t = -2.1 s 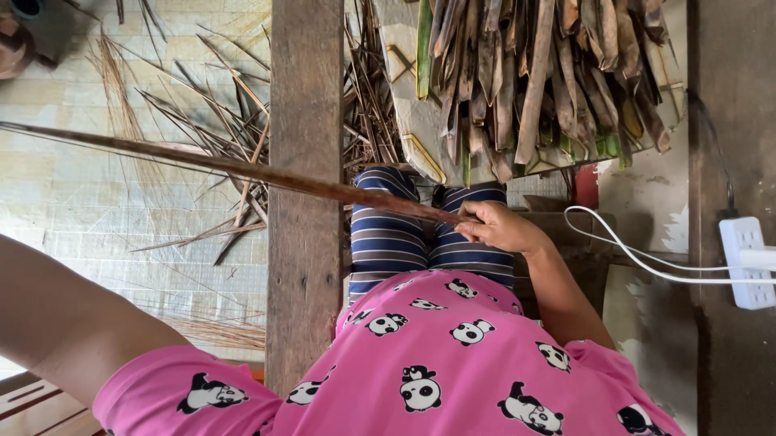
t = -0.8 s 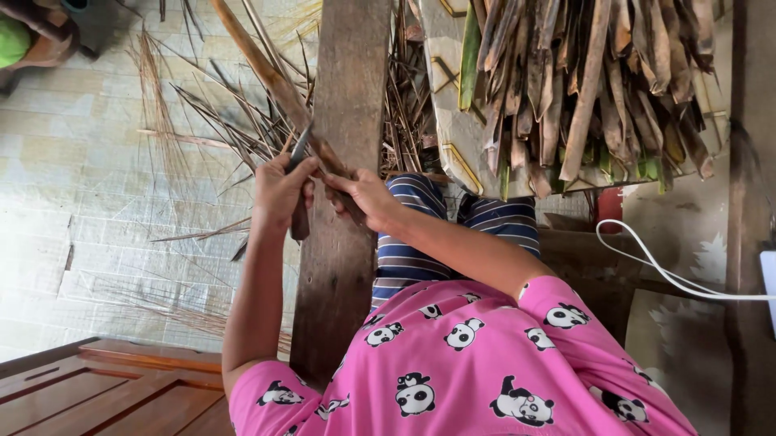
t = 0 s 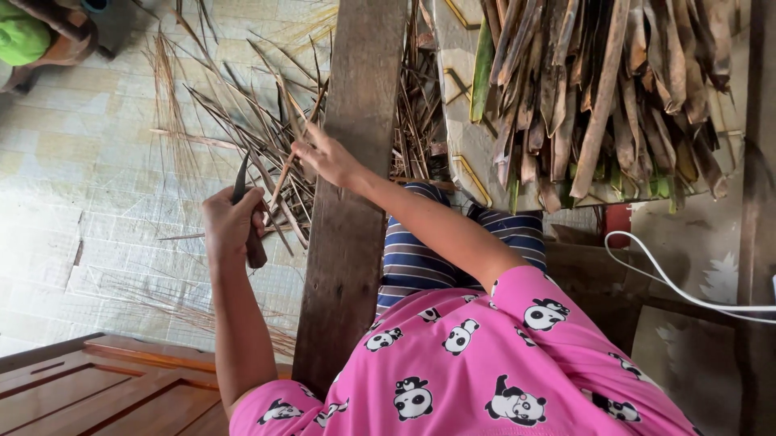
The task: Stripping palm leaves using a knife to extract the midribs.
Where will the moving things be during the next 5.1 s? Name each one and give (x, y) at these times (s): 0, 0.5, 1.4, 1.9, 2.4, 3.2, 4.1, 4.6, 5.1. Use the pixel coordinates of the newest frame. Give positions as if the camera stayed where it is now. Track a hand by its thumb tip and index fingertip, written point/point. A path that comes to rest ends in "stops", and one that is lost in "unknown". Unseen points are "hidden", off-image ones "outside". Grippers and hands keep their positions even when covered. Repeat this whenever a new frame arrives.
small knife with dark wooden handle: (247, 208) (251, 195) (370, 222) (347, 214) (358, 216) (353, 181) (364, 195) stops
thin palm leaf midrib: (289, 97) (271, 116) (372, 133) (369, 160) (351, 169) (360, 155) (349, 128) (361, 137) (354, 131)
left hand: (257, 188)/(256, 200) (262, 176)/(260, 185) (385, 208)/(391, 209) (338, 189)/(355, 184) (356, 194)/(364, 177) (352, 160)/(356, 143) (366, 168)/(372, 150) stops
right hand: (292, 146)/(305, 124) (295, 164)/(283, 159) (364, 85)/(354, 83) (386, 147)/(380, 139) (440, 241)/(434, 237) (409, 192)/(409, 187) (383, 168)/(384, 164) stops

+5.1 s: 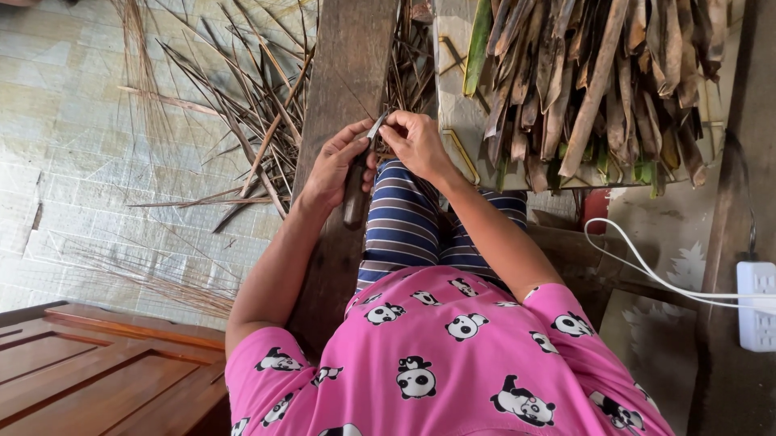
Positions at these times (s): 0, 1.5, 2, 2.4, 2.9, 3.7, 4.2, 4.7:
small knife with dark wooden handle: (359, 167) (315, 149) (257, 140) (344, 168) (342, 170) (270, 139) (324, 174) (333, 174)
thin palm leaf midrib: (353, 97) (345, 125) (334, 113) (336, 95) (337, 114) (323, 132) (333, 120) (337, 124)
left hand: (363, 140)/(370, 123) (317, 120)/(321, 107) (245, 102)/(251, 86) (350, 139)/(358, 121) (349, 140)/(356, 130) (259, 107)/(264, 97) (331, 140)/(341, 119) (346, 144)/(351, 136)
right hand: (381, 132)/(381, 135) (393, 158)/(392, 159) (403, 157)/(399, 160) (372, 131)/(370, 132) (372, 137)/(370, 140) (383, 165)/(382, 172) (374, 139)/(375, 144) (371, 150)/(374, 154)

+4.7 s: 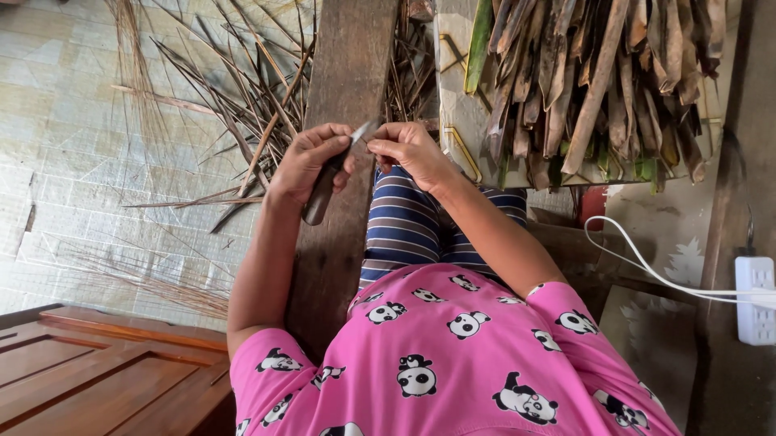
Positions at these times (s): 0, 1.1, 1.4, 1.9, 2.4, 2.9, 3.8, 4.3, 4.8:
small knife with dark wooden handle: (330, 170) (328, 169) (334, 168) (292, 148) (282, 145) (340, 172) (292, 147) (328, 168) (337, 171)
left hand: (343, 139)/(347, 131) (338, 132)/(346, 117) (342, 135)/(349, 124) (294, 117)/(300, 106) (277, 109)/(282, 98) (347, 135)/(355, 121) (288, 110)/(294, 98) (335, 131)/(343, 113) (348, 140)/(354, 131)
right hand: (368, 145)/(371, 149) (374, 139)/(369, 140) (372, 142)/(371, 147) (374, 155)/(372, 160) (377, 158)/(374, 161) (378, 125)/(379, 129) (382, 142)/(385, 148) (377, 136)/(377, 137) (375, 144)/(375, 148)

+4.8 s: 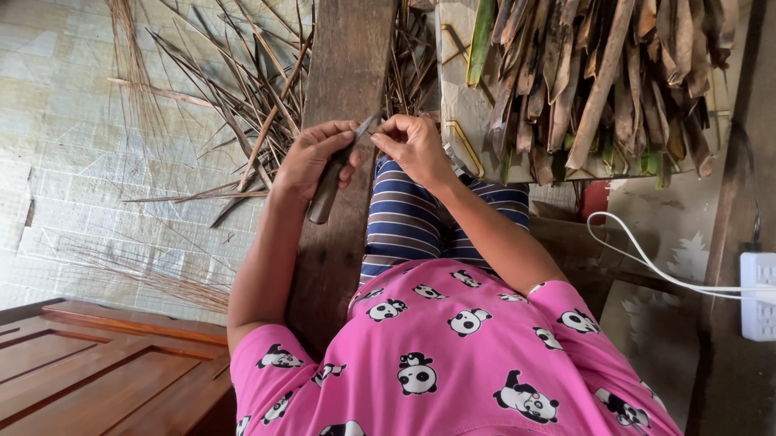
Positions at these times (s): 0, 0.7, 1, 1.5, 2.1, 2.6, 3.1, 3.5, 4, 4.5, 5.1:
small knife with dark wooden handle: (336, 166) (280, 143) (339, 168) (304, 152) (254, 136) (258, 135) (263, 135) (220, 132) (230, 83) (347, 121) (285, 69)
thin palm leaf midrib: (339, 109) (325, 104) (340, 103) (336, 113) (331, 82) (332, 79) (332, 74) (332, 77) (342, 73) (331, 72) (332, 69)
left hand: (347, 135)/(353, 126) (272, 105)/(283, 88) (349, 135)/(357, 119) (305, 113)/(311, 100) (249, 92)/(259, 85) (256, 105)/(239, 69) (278, 111)/(276, 97) (260, 135)/(245, 127) (251, 70)/(240, 53) (374, 107)/(377, 105) (304, 42)/(305, 44)
right hand: (374, 139)/(375, 143) (380, 139)/(377, 138) (376, 127)/(375, 128) (380, 137)/(382, 141) (389, 137)/(389, 137) (388, 136)/(389, 136) (389, 134)/(391, 134) (389, 134)/(389, 133) (390, 131)/(390, 130) (385, 123)/(383, 122) (390, 140)/(391, 137)

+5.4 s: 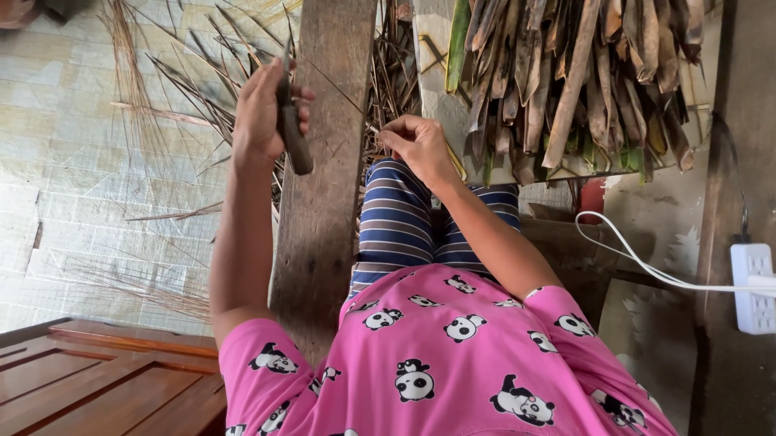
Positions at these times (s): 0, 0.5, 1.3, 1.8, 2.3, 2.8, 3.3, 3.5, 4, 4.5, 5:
small knife with dark wooden handle: (287, 107) (349, 151) (353, 156) (350, 151) (343, 152) (351, 154) (346, 152) (343, 151) (320, 134) (277, 120) (341, 152)
thin palm leaf midrib: (323, 76) (332, 65) (321, 75) (335, 87) (332, 87) (331, 90) (330, 89) (329, 89) (316, 85) (315, 92) (329, 86)
left hand: (277, 63)/(295, 65) (352, 121)/(358, 108) (362, 129)/(366, 114) (361, 122)/(363, 114) (355, 123)/(357, 114) (360, 124)/(362, 116) (356, 124)/(356, 118) (351, 120)/(350, 116) (326, 104)/(325, 100) (269, 88)/(272, 81) (347, 119)/(351, 109)
right hand: (379, 139)/(379, 136) (376, 116)/(377, 114) (374, 122)/(377, 119) (373, 120)/(375, 119) (371, 123)/(375, 122) (372, 123)/(375, 121) (369, 125)/(374, 122) (368, 126)/(373, 124) (365, 131)/(371, 130) (364, 134)/(371, 135) (367, 123)/(372, 122)

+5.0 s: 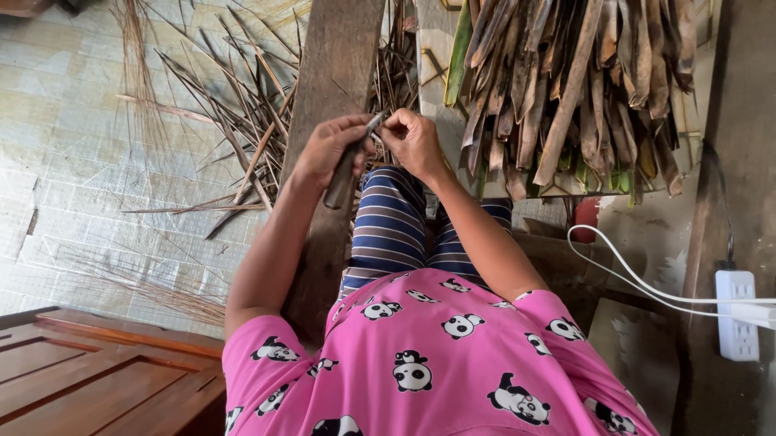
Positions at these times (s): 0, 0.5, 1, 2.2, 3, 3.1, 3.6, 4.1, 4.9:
small knife with dark wooden handle: (349, 157) (330, 147) (268, 115) (347, 158) (259, 116) (270, 124) (345, 158) (307, 137) (345, 160)
thin palm leaf midrib: (343, 93) (334, 96) (325, 97) (330, 86) (325, 94) (325, 93) (335, 97) (330, 98) (336, 92)
left hand: (358, 126)/(362, 117) (338, 115)/(340, 108) (259, 84)/(260, 65) (358, 130)/(361, 122) (247, 77)/(249, 56) (262, 84)/(267, 63) (358, 128)/(363, 119) (310, 97)/(320, 91) (357, 130)/(364, 119)

